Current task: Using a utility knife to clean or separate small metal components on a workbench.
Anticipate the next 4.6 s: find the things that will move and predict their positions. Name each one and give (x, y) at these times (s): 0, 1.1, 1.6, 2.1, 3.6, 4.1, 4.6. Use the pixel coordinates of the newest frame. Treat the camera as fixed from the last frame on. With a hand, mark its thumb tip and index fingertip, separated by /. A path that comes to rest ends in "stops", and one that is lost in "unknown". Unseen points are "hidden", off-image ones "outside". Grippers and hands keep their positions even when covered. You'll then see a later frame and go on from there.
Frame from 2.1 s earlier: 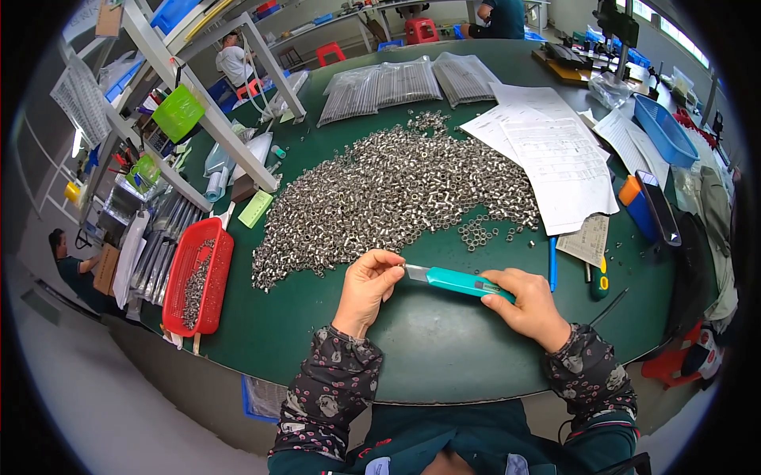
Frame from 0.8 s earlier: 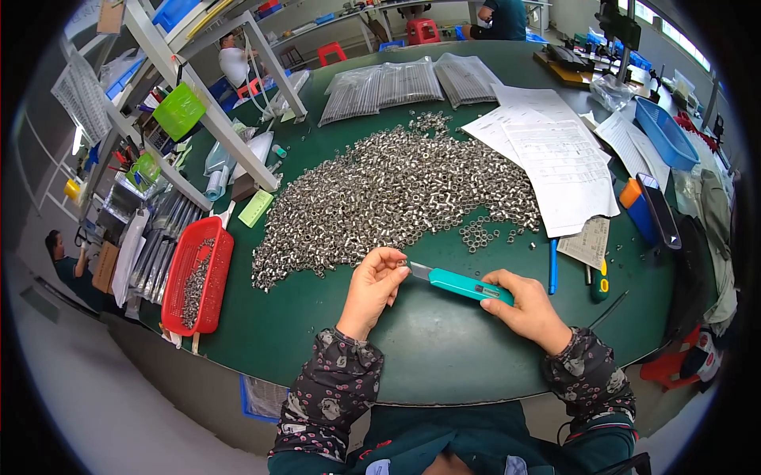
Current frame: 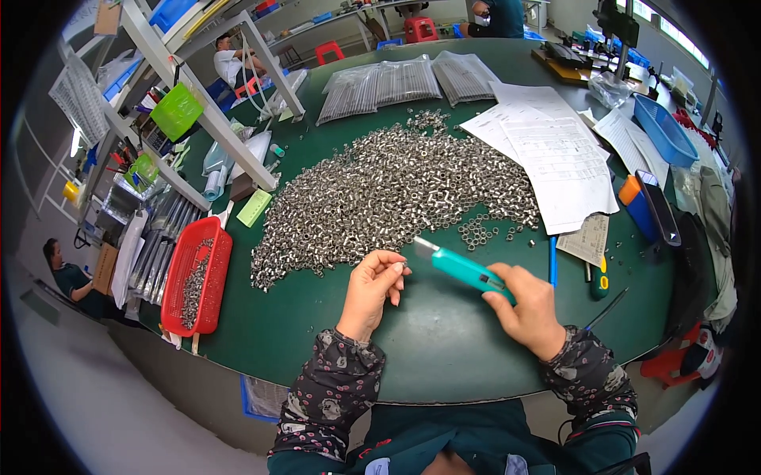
teal utility knife: (466, 270) (462, 282) (484, 254) (504, 230) (458, 287) stops
left hand: (399, 264)/(403, 259) (401, 264)/(401, 256) (400, 265)/(403, 258) (451, 247)/(447, 254) (392, 264)/(399, 260) (392, 264)/(399, 260) (399, 267)/(403, 260)
right hand: (487, 295)/(494, 272) (485, 303)/(484, 285) (503, 280)/(509, 257) (516, 260)/(519, 243) (481, 306)/(479, 289) stops

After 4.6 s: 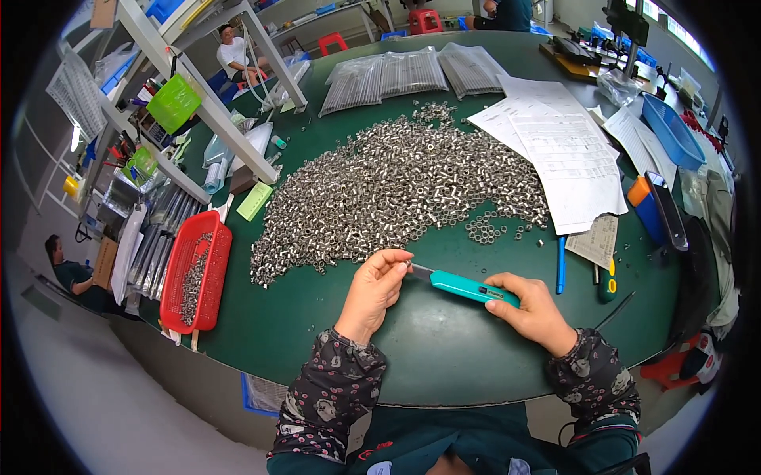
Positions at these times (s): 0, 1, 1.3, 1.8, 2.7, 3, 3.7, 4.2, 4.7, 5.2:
teal utility knife: (466, 286) (466, 287) (465, 288) (464, 290) (465, 286) (483, 261) (474, 275) (468, 283) stops
left hand: (403, 264)/(407, 257) (401, 262)/(409, 256) (402, 264)/(408, 262) (400, 263)/(408, 267) (396, 258)/(405, 274) (391, 255)/(402, 273) (393, 257)/(403, 267) (398, 260)/(403, 252) (404, 265)/(408, 256) (407, 268)/(405, 257)

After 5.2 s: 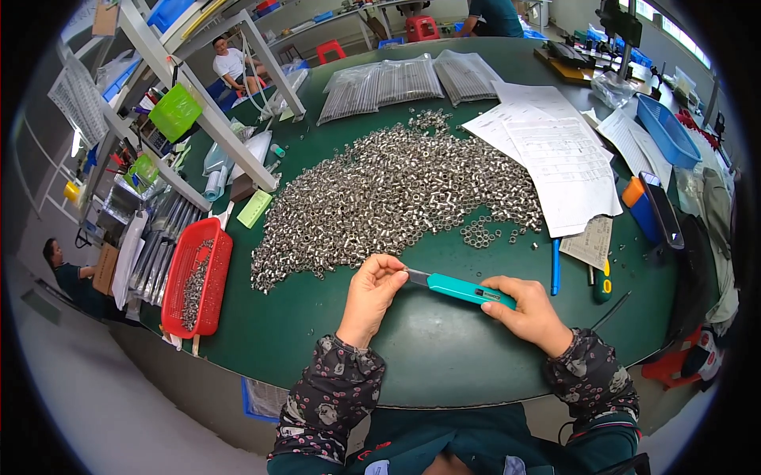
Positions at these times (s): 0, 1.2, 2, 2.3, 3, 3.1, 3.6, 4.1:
right hand: (485, 308)/(485, 290) (485, 310)/(483, 295) (491, 297)/(495, 276) (488, 301)/(490, 280) (485, 309)/(485, 294) (485, 309)/(485, 295) (485, 306)/(487, 287) (486, 307)/(489, 288)

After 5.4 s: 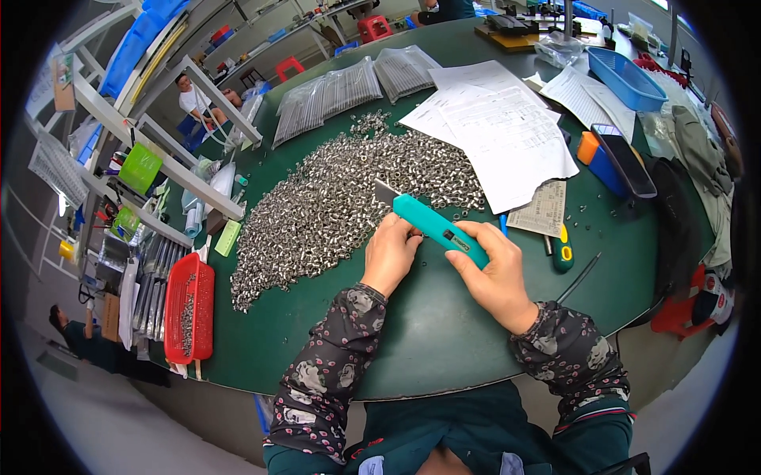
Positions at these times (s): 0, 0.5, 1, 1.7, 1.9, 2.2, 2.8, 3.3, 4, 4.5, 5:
teal utility knife: (435, 227) (422, 246) (407, 282) (404, 289) stops
small metal ring: hidden (364, 257) (345, 266) (349, 276) stops
left hand: (416, 241)/(412, 233) (362, 257)/(362, 253) (339, 267)/(344, 262) (341, 271)/(349, 270) (341, 271)/(349, 272) (341, 269)/(350, 274) (342, 268)/(352, 277) (342, 268)/(352, 280) (343, 269)/(352, 277) (345, 272)/(353, 270) (345, 271)/(353, 277)
right hand: (454, 254)/(460, 228) (444, 269)/(448, 244) (431, 297)/(429, 279) (430, 302)/(425, 287) (428, 302)/(424, 287) (430, 301)/(427, 284) stops

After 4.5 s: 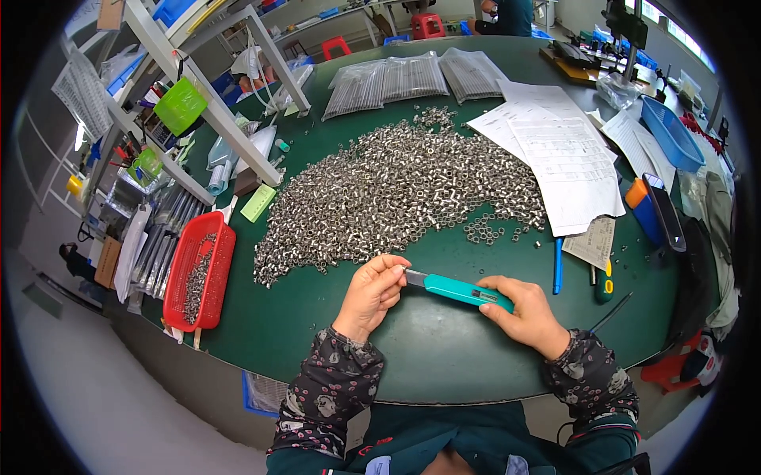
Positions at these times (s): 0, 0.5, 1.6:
left hand: (396, 264)/(404, 264) (397, 263)/(402, 270) (396, 264)/(393, 282)

